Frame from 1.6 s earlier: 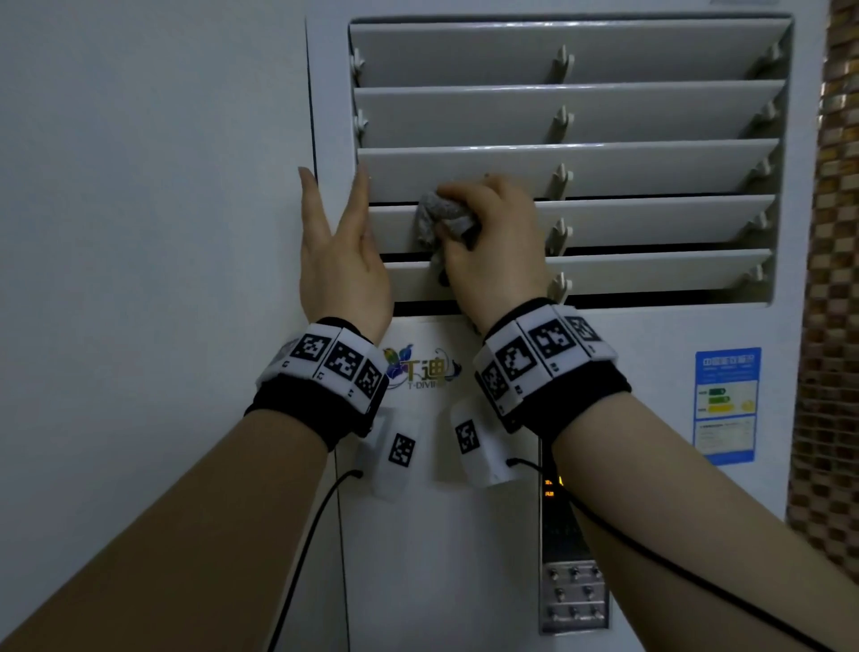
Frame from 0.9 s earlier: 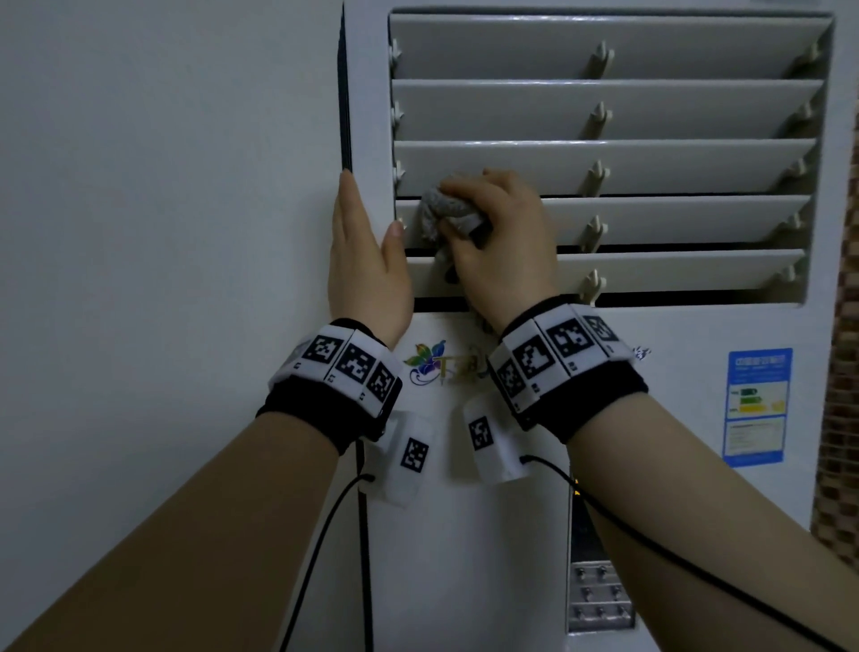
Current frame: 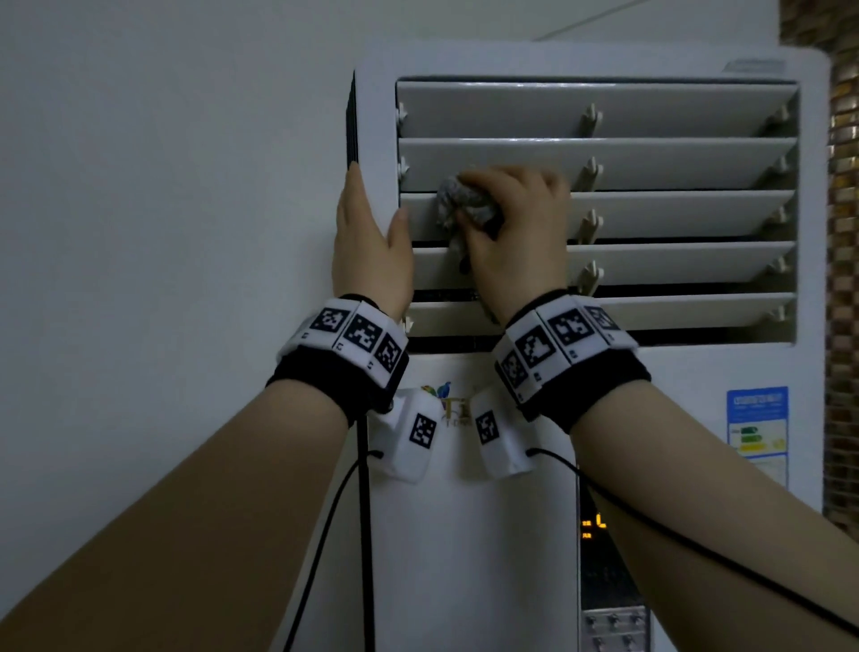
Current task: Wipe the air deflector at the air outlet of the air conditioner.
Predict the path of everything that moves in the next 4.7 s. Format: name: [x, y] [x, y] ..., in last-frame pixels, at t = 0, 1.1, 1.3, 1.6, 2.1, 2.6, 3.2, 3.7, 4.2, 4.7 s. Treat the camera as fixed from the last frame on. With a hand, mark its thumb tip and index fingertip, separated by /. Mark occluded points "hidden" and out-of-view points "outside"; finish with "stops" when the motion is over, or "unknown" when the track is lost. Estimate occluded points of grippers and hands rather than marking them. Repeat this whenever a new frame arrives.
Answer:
gray cleaning cloth: [463, 206] [472, 212] [501, 209] [523, 207] [535, 207] [529, 210] [644, 207] [621, 208] [652, 209] [657, 209]
left hand: [394, 207]/[346, 164] [392, 210]/[345, 165] [390, 210]/[342, 165] [391, 210]/[342, 165] [395, 214]/[351, 158] [466, 224]/[445, 167] [555, 221]/[538, 171] [561, 225]/[547, 172] [571, 224]/[564, 171] [584, 224]/[577, 167]
right hand: [465, 212]/[459, 173] [483, 211]/[469, 176] [511, 205]/[500, 172] [536, 207]/[524, 174] [548, 209]/[539, 176] [548, 212]/[533, 175] [651, 205]/[646, 170] [642, 211]/[622, 178] [666, 207]/[655, 173] [673, 210]/[660, 175]

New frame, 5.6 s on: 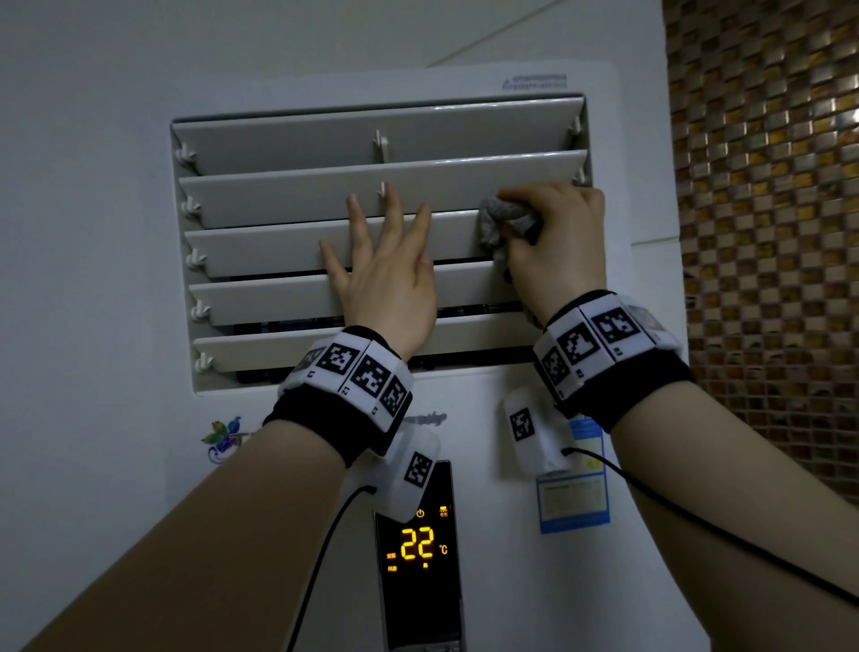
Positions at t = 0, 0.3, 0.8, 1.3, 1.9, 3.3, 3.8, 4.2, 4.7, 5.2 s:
gray cleaning cloth: [503, 223] [488, 228] [536, 220] [556, 163] [527, 165] [467, 176] [447, 175] [431, 176] [420, 178] [343, 180]
left hand: [416, 250]/[423, 197] [422, 248]/[430, 195] [430, 245]/[437, 196] [421, 213]/[399, 150] [391, 198]/[374, 137] [363, 207]/[341, 150] [344, 220]/[317, 160] [328, 221]/[300, 160] [286, 212]/[256, 159] [246, 217]/[227, 163]
right hand: [516, 221]/[503, 189] [510, 230]/[489, 196] [549, 218]/[537, 184] [571, 166]/[561, 128] [542, 170]/[522, 131] [481, 174]/[465, 137] [455, 175]/[439, 138] [433, 178]/[422, 142] [423, 169]/[417, 141] [348, 172]/[339, 142]

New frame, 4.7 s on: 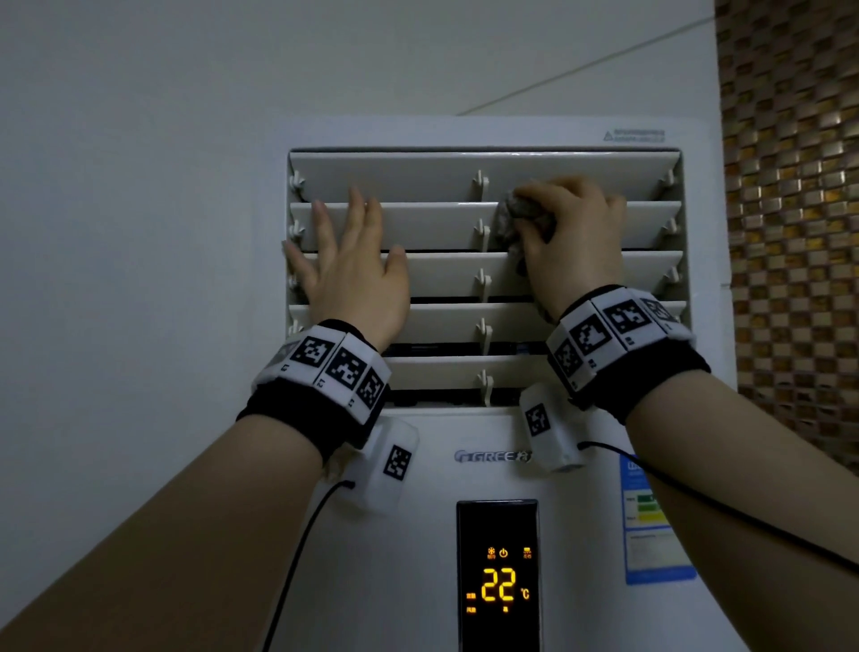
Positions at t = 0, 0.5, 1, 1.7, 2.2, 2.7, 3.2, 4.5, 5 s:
gray cleaning cloth: [519, 219] [445, 216] [412, 221] [399, 217] [359, 223] [370, 220] [322, 225] [340, 160] [325, 162]
left hand: [387, 242]/[363, 190] [348, 244]/[334, 193] [326, 242]/[330, 193] [281, 245]/[299, 186] [285, 234]/[284, 173] [289, 235]/[245, 193] [290, 235]/[249, 191] [286, 192]/[275, 136] [284, 192]/[273, 137]
right hand: [526, 211]/[520, 185] [454, 209]/[445, 181] [424, 214]/[412, 185] [399, 214]/[394, 189] [363, 219]/[353, 190] [365, 214]/[357, 185] [322, 223]/[314, 193] [343, 170]/[332, 146] [332, 174]/[319, 148]

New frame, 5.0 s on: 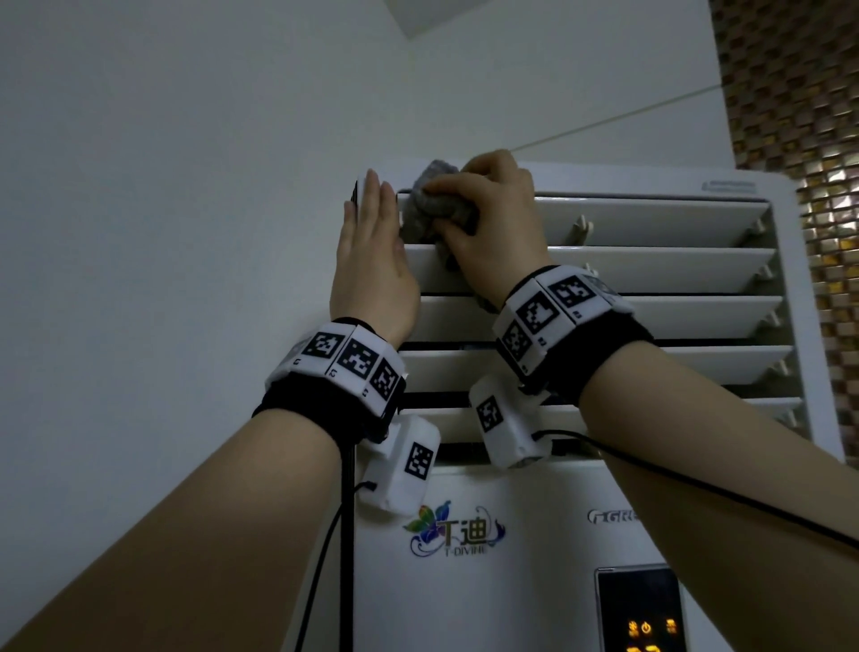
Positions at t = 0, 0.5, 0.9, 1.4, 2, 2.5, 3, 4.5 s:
gray cleaning cloth: [434, 203] [486, 202] [506, 202] [506, 204] [606, 177] [628, 205] [626, 204] [717, 204]
left hand: [386, 232]/[377, 176] [387, 236]/[381, 179] [409, 235]/[397, 180] [413, 236]/[397, 179] [483, 240]/[457, 185] [538, 243]/[511, 187] [553, 248]/[528, 188] [615, 252]/[593, 196]
right hand: [441, 215]/[428, 189] [495, 210]/[478, 188] [515, 213]/[494, 190] [527, 223]/[499, 197] [617, 197]/[605, 160] [646, 210]/[630, 186] [627, 199]/[619, 194] [712, 204]/[693, 200]

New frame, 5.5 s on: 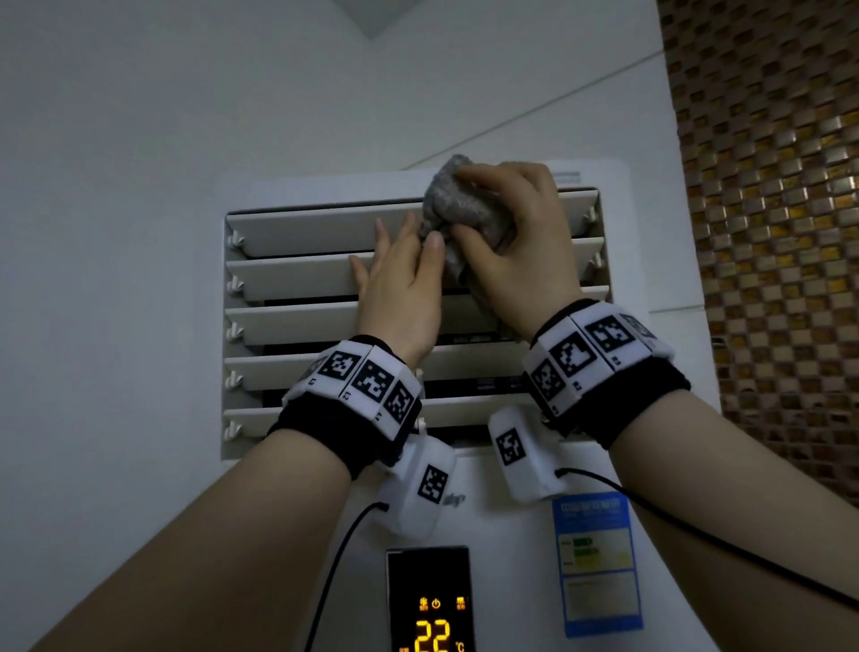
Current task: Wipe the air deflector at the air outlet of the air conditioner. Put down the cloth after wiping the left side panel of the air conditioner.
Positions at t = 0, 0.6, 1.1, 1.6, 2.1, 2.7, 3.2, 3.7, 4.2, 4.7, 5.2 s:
gray cleaning cloth: [464, 216] [349, 325] [250, 325] [174, 346] [185, 359] [213, 354] [237, 340] [242, 328] [233, 298] [241, 290] [254, 313]
left hand: [430, 237]/[434, 223] [305, 275]/[318, 272] [220, 292]/[216, 253] [143, 302]/[138, 273] [143, 324]/[117, 301] [172, 313]/[212, 319] [212, 323]/[218, 299] [218, 306]/[228, 286] [207, 278]/[214, 252] [214, 274]/[221, 246] [229, 296]/[241, 270]
right hand: [460, 229]/[464, 176] [353, 286]/[367, 252] [259, 279]/[274, 286] [176, 306]/[191, 300] [217, 309]/[224, 297] [240, 305]/[248, 293] [248, 310]/[253, 296] [256, 308]/[259, 305] [252, 290]/[256, 294] [250, 280]/[249, 291] [253, 279]/[258, 292]

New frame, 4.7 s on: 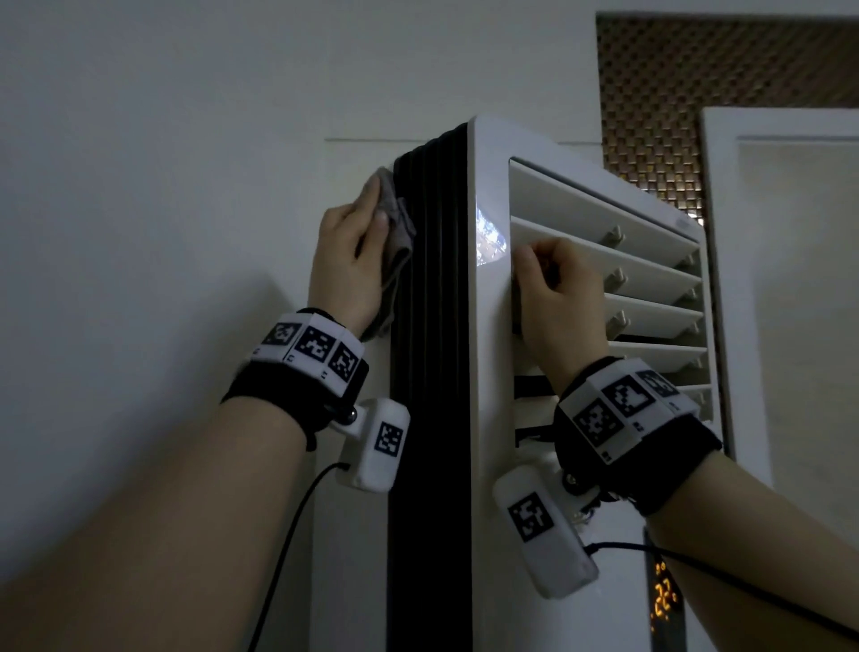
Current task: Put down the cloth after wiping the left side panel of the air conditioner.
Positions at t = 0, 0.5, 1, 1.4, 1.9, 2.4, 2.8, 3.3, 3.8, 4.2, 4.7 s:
gray cleaning cloth: [393, 245] [382, 276] [386, 233] [374, 283] [376, 241] [373, 296] [370, 338] [373, 379] [352, 411] [359, 400] [363, 427]
left hand: [372, 213]/[369, 177] [360, 247]/[364, 216] [368, 197]/[369, 166] [354, 253]/[356, 222] [356, 212]/[359, 185] [355, 263]/[355, 234] [352, 309]/[347, 279] [348, 358]/[343, 323] [331, 384]/[328, 356] [340, 376]/[336, 343] [343, 402]/[337, 370]
right hand: [517, 246]/[512, 258] [518, 244]/[505, 260] [522, 247]/[508, 263] [521, 247]/[506, 261] [523, 249]/[511, 261] [522, 248]/[512, 264] [525, 248]/[516, 258] [524, 264]/[515, 273] stops

